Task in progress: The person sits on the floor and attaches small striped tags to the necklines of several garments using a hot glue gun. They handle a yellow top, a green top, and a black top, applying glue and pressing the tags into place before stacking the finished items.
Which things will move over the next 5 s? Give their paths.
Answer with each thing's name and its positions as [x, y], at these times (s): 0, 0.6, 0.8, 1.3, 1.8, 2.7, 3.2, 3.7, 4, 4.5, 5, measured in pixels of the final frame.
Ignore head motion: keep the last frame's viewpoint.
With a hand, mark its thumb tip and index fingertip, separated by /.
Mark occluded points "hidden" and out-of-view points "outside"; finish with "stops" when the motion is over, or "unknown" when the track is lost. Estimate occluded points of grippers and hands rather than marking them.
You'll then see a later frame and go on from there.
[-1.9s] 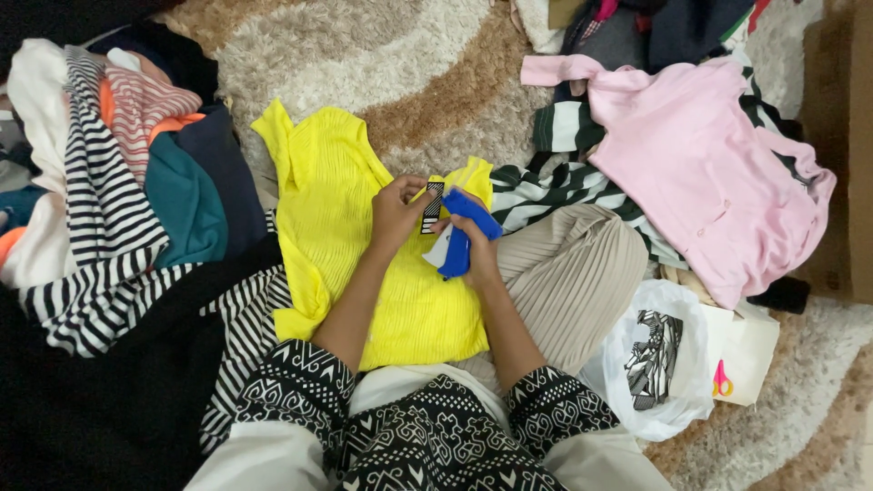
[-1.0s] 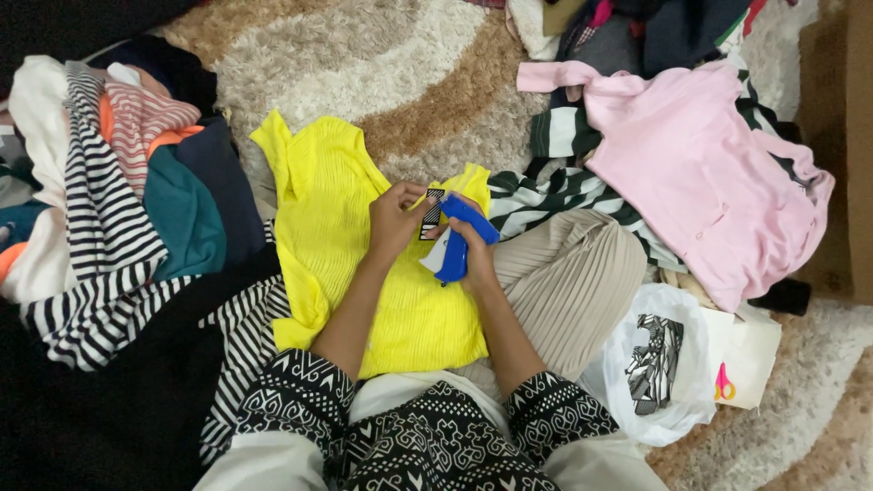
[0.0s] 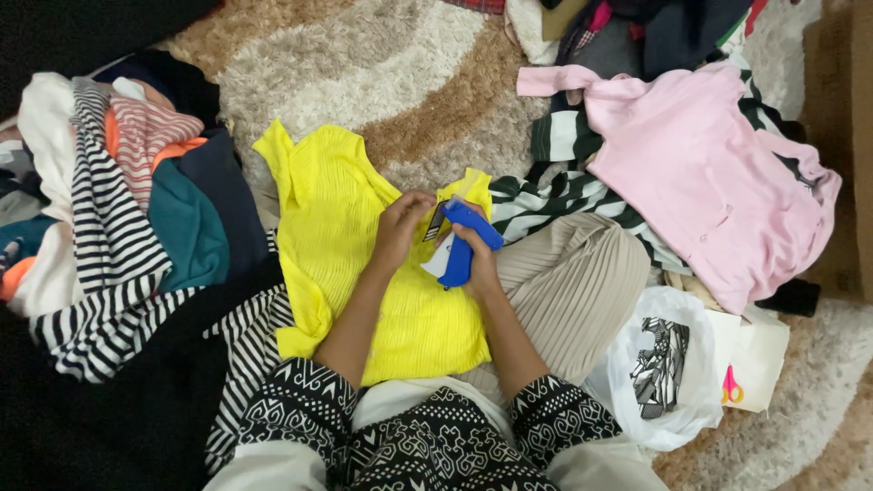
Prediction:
black-and-white striped tag: [435, 221] hidden hidden hidden hidden [428, 235] [410, 199] [414, 205] [421, 212] stops
left hand: [431, 198]/[435, 199] [437, 205]/[437, 198] [441, 213]/[441, 204] [443, 218]/[441, 203] [444, 214]/[437, 197] [441, 209]/[439, 202] [405, 187]/[403, 184] [408, 183]/[402, 178] [417, 186]/[422, 175] [415, 184]/[417, 161] [427, 200]/[417, 161]
right hand: [453, 214]/[447, 219] [464, 222]/[453, 231] [460, 223]/[446, 237] [462, 209]/[448, 227] [450, 207]/[449, 218] [443, 223]/[445, 246] [427, 232]/[423, 241] [423, 236]/[432, 222] [428, 228]/[440, 227] [434, 230]/[445, 226] [436, 224]/[446, 222]

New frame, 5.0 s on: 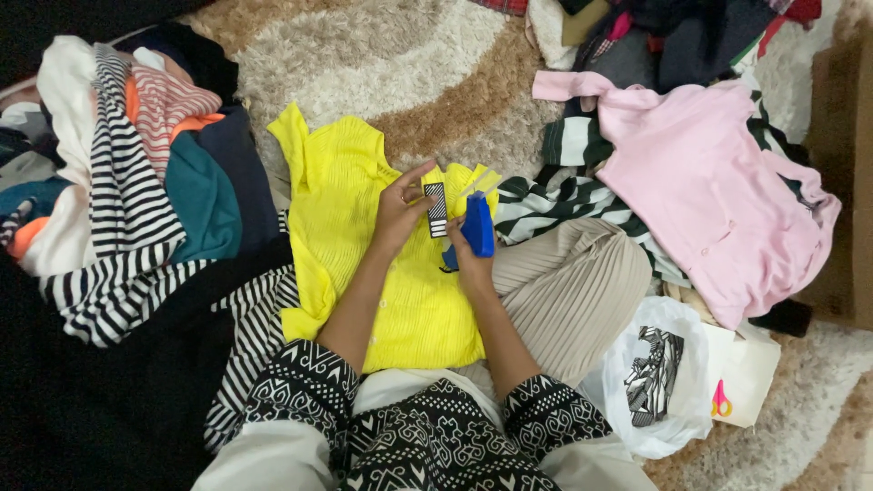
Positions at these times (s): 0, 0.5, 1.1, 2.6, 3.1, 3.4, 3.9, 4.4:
yellow ribbed top: [393, 276] [393, 278] [368, 262] [404, 245] [403, 233] [400, 244] [400, 254] [419, 236]
blue tagging gun: [476, 228] [494, 233] [583, 319] [571, 366] stops
black-and-white striped tag: [436, 210] [430, 207] [431, 206] [464, 154] [470, 124] [452, 147] [452, 147] [467, 154]
left hand: [439, 201]/[432, 160] [408, 183]/[427, 161] [406, 181]/[423, 161] [360, 141]/[355, 115] [317, 73]/[312, 65] [334, 182]/[306, 156] [347, 203]/[322, 197] [299, 161]/[274, 157]
right hand: [445, 225]/[456, 223] [462, 232]/[488, 226] [561, 331]/[597, 331] [504, 163]/[511, 142] [505, 142]/[512, 125] [473, 226]/[490, 230] [464, 234]/[470, 228] [536, 194]/[529, 191]

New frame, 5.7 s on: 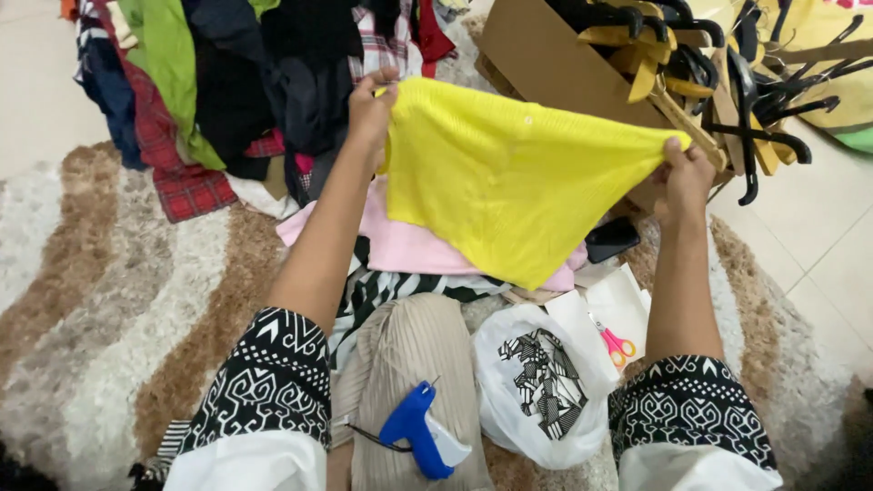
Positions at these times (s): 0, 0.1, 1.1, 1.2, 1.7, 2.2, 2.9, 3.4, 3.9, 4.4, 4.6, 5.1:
yellow ribbed top: [518, 177] [539, 129] [488, 179] [493, 172] [521, 154] [582, 46] [508, 171] [518, 286] stops
green eyelet top with long ties: [164, 68] [164, 68] [164, 68] [164, 68] [164, 68] [164, 68] [164, 68] [164, 68] [164, 68] [305, 4] [302, 7] [306, 90]
left hand: [394, 86]/[397, 72] [403, 46]/[408, 31] [360, 240]/[382, 227] [364, 235]/[380, 224] [436, 191]/[456, 169] [443, 183]/[442, 167] [439, 259]/[434, 225] [379, 268]/[373, 247] [302, 110]/[304, 103] [285, 67]/[288, 79] [259, 67]/[262, 85] [306, 286]/[298, 218]
right hand: [674, 137]/[670, 139] [719, 114]/[711, 117] [574, 262]/[579, 250] [575, 261]/[585, 244] [548, 229]/[549, 218] [556, 192]/[562, 182] [515, 232]/[534, 212] [517, 250]/[531, 243] [443, 258]/[439, 249] [417, 228]/[408, 227] [407, 220]/[400, 220] [411, 156]/[398, 154]

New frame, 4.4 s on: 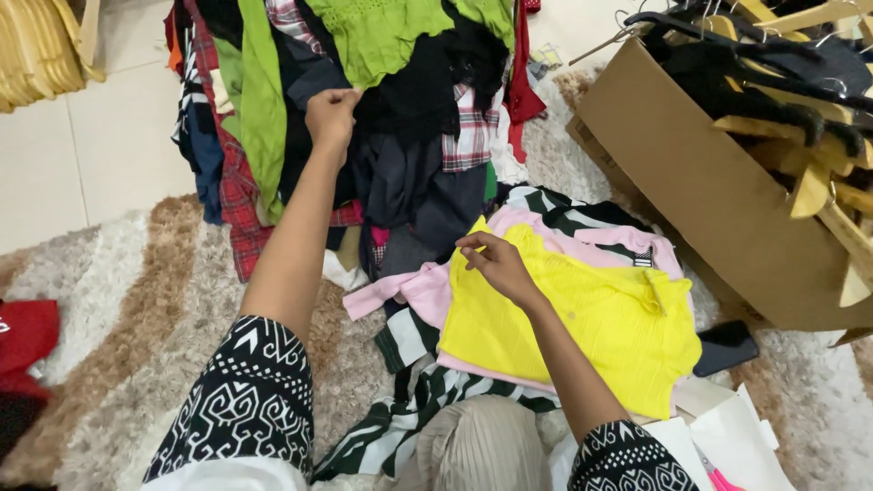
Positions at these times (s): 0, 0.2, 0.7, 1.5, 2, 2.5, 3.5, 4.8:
green eyelet top with long ties: [382, 34] [379, 38] [376, 113] [397, 194] [365, 250] [291, 349] [270, 333] [317, 339]
left hand: [357, 89]/[359, 100] [335, 89]/[336, 105] [353, 293]/[353, 229] [385, 282]/[379, 285] [262, 335]/[275, 326] [169, 385]/[182, 371] [181, 427]/[202, 412] [341, 350]/[342, 340]
right hand: [462, 248]/[454, 246] [453, 240]/[447, 239] [464, 178]/[451, 175] [498, 218]/[491, 215] [457, 263]/[450, 251] [378, 270]/[387, 266] [386, 335]/[378, 331] [348, 376]/[350, 333]

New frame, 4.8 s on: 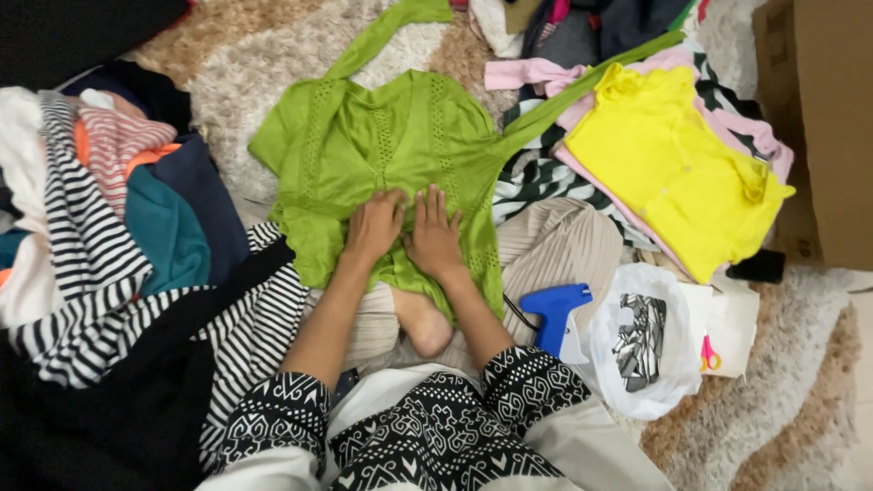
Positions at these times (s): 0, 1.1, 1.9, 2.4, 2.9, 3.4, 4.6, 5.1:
green eyelet top with long ties: [386, 184] [402, 172] [402, 172] [402, 172] [402, 172] [402, 172] [389, 175] [393, 171]
black-and-white striped tag: hidden hidden [636, 298] [647, 299] [691, 274] [615, 227] [446, 186] [441, 195]
left hand: [401, 207]/[404, 197] [411, 216]/[416, 207] [410, 221]/[415, 210] [410, 221]/[415, 211] [413, 223]/[418, 212] [412, 223]/[418, 208] [401, 84]/[402, 84] [410, 57]/[402, 58]
right hand: [401, 236]/[418, 194] [632, 298]/[652, 293] [624, 297]/[634, 292] [644, 297]/[653, 294] [706, 285]/[712, 294] [630, 238]/[651, 215] [445, 198]/[450, 188] [440, 208]/[449, 188]

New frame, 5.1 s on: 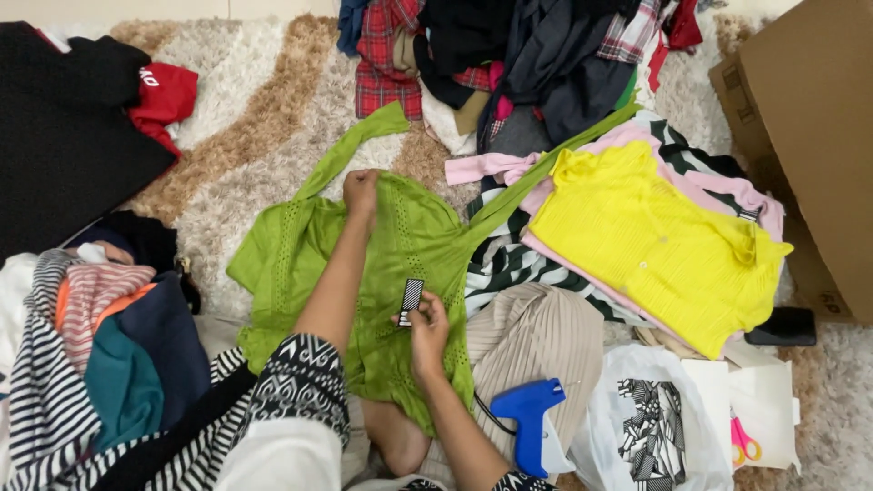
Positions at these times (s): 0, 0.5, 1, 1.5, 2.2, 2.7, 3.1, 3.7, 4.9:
blue tagging gun: [531, 420] [531, 420] [531, 420] [531, 420] [531, 420] [531, 420] [531, 420] [531, 420] [554, 458]
green eyelet top with long ties: [366, 280] [352, 323] [341, 353] [338, 357] [351, 350] [339, 351] [339, 352] [338, 349] [360, 348]
black-and-white striped tag: [411, 301] [426, 306] [394, 339] [427, 325] [390, 343] [384, 340] [391, 346] [389, 347] [396, 345]
left hand: [375, 171]/[370, 171] [361, 297]/[350, 275] [357, 329]/[355, 312] [379, 330]/[383, 333] [370, 318]/[377, 313] [390, 330]/[384, 316] [386, 330]/[387, 321] [378, 322]/[382, 325] [395, 333]/[388, 324]
right hand: [410, 315]/[418, 293] [429, 303]/[429, 303] [390, 336]/[395, 337] [432, 316]/[431, 323] [391, 330]/[389, 338] [387, 332]/[400, 305] [394, 327]/[393, 315] [394, 327]/[398, 316] [513, 468]/[565, 447]

